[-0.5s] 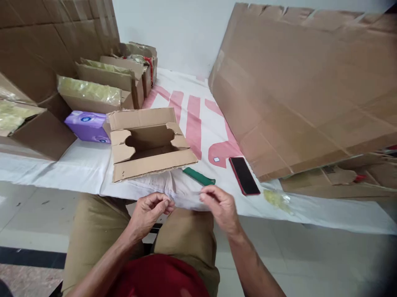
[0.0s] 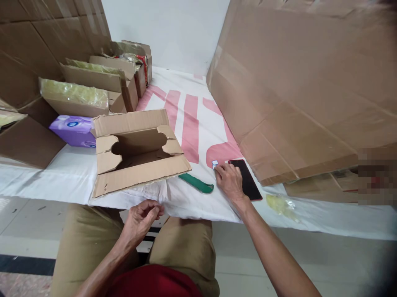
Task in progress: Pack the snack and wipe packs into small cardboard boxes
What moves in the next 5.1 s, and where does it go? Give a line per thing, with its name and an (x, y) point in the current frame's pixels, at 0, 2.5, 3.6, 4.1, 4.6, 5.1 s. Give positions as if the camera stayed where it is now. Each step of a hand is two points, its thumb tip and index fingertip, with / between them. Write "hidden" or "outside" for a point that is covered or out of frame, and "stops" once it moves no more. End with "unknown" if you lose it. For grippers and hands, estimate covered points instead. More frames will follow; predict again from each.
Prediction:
small cardboard box with yellow tape: (140, 153) (80, 171) (59, 173) (51, 148) (63, 143) (68, 131)
left hand: (161, 206)/(162, 209) (22, 202)/(34, 160) (7, 187)/outside (20, 158)/(1, 152) (80, 162)/(50, 156) unknown

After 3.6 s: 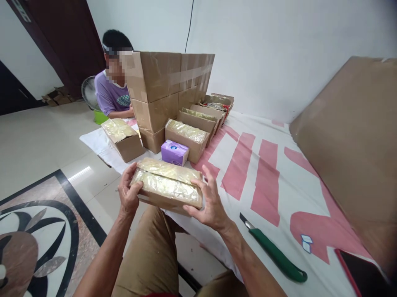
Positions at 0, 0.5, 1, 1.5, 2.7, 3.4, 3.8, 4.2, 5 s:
small cardboard box with yellow tape: (169, 186) (162, 164) (164, 161) (172, 155) (185, 139) stops
small cardboard box with yellow tape: (123, 139) (123, 139) (123, 139) (123, 139) (123, 139) (123, 139) (130, 137) (130, 140) (218, 191)
left hand: (140, 182)/(135, 164) (144, 164)/(136, 156) (168, 178)/(152, 166) unknown
right hand: (184, 203)/(191, 180) (165, 175)/(176, 161) (190, 179)/(197, 165) (183, 181)/(192, 166) (199, 179)/(199, 173) (214, 160)/(197, 159) (146, 144)/(151, 139) (138, 149)/(145, 139) (257, 204)/(248, 193)

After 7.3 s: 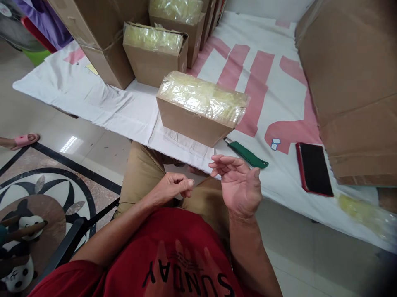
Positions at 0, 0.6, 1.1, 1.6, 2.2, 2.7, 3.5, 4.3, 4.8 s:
small cardboard box with yellow tape: (202, 108) (202, 108) (202, 108) (202, 108) (204, 107) (206, 108) (203, 112) (208, 117) (210, 116)
green utility knife: (247, 154) (247, 154) (247, 154) (247, 154) (241, 149) (286, 123) (196, 87) (247, 111) hidden
left hand: (197, 181)/(190, 192) (183, 177)/(182, 178) (168, 158)/(168, 159) (167, 157)/(167, 157) (165, 93)/(156, 81) (170, 94)/(171, 80) (171, 97)/(173, 81) (174, 98)/(179, 85) (173, 91)/(170, 81)
right hand: (254, 163)/(221, 160) (201, 172)/(200, 160) (198, 175)/(196, 159) (205, 180)/(201, 169) (245, 156)/(243, 147) (279, 129)/(274, 129) (204, 90)/(209, 98) (254, 112)/(255, 121) unknown

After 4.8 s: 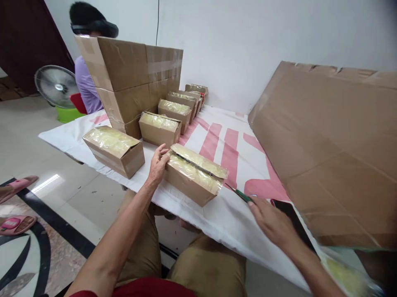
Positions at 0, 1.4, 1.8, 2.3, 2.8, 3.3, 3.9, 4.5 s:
small cardboard box with yellow tape: (195, 174) (193, 174) (195, 172) (194, 171) (197, 172) (197, 170) (193, 177) (219, 156)
white Super Meal snack pouch: hidden (193, 165) (193, 165) (193, 165) (192, 164) (189, 164) (194, 149) (187, 177)
left hand: (168, 155)/(167, 146) (161, 162)/(163, 157) (164, 174)/(168, 173) (175, 155)/(177, 155) (177, 168)/(180, 172) (172, 163)/(178, 152) (163, 157)/(157, 141) (194, 196)/(190, 167)

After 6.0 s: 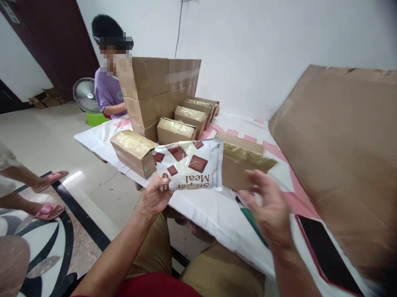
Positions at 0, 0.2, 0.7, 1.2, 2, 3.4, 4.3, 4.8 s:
small cardboard box with yellow tape: (243, 163) (243, 163) (243, 163) (243, 163) (243, 163) (251, 166) (214, 183) (236, 146)
white Super Meal snack pouch: (189, 165) (207, 166) (255, 119) (174, 123) (173, 144) stops
left hand: (171, 180)/(167, 178) (183, 177)/(183, 165) (210, 124)/(200, 113) (162, 127)/(158, 118) (164, 141)/(164, 139) (214, 162)/(209, 151) (179, 197)/(174, 183) (200, 157)/(197, 145)
right hand: (246, 189)/(254, 174) (223, 181)/(226, 170) (265, 145)/(274, 141) (193, 138)/(197, 131) (181, 151)/(180, 154) (249, 182)/(256, 175) (227, 224)/(243, 209) (252, 179)/(266, 173)

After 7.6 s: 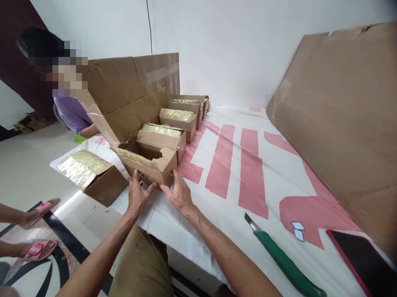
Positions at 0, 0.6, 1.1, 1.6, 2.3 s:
small cardboard box with yellow tape: (146, 161) (156, 150) stops
small cardboard box with yellow tape: (92, 177) (92, 177) (92, 177) (104, 173) (190, 197)
left hand: (156, 182)/(138, 167) (165, 168)/(149, 155) (165, 172)/(153, 156) (62, 158)/(55, 156) (149, 185)/(152, 189)
right hand: (163, 184)/(170, 169) (171, 169)/(178, 157) (179, 170)/(182, 163) (113, 183)/(120, 164) (221, 196)/(215, 180)

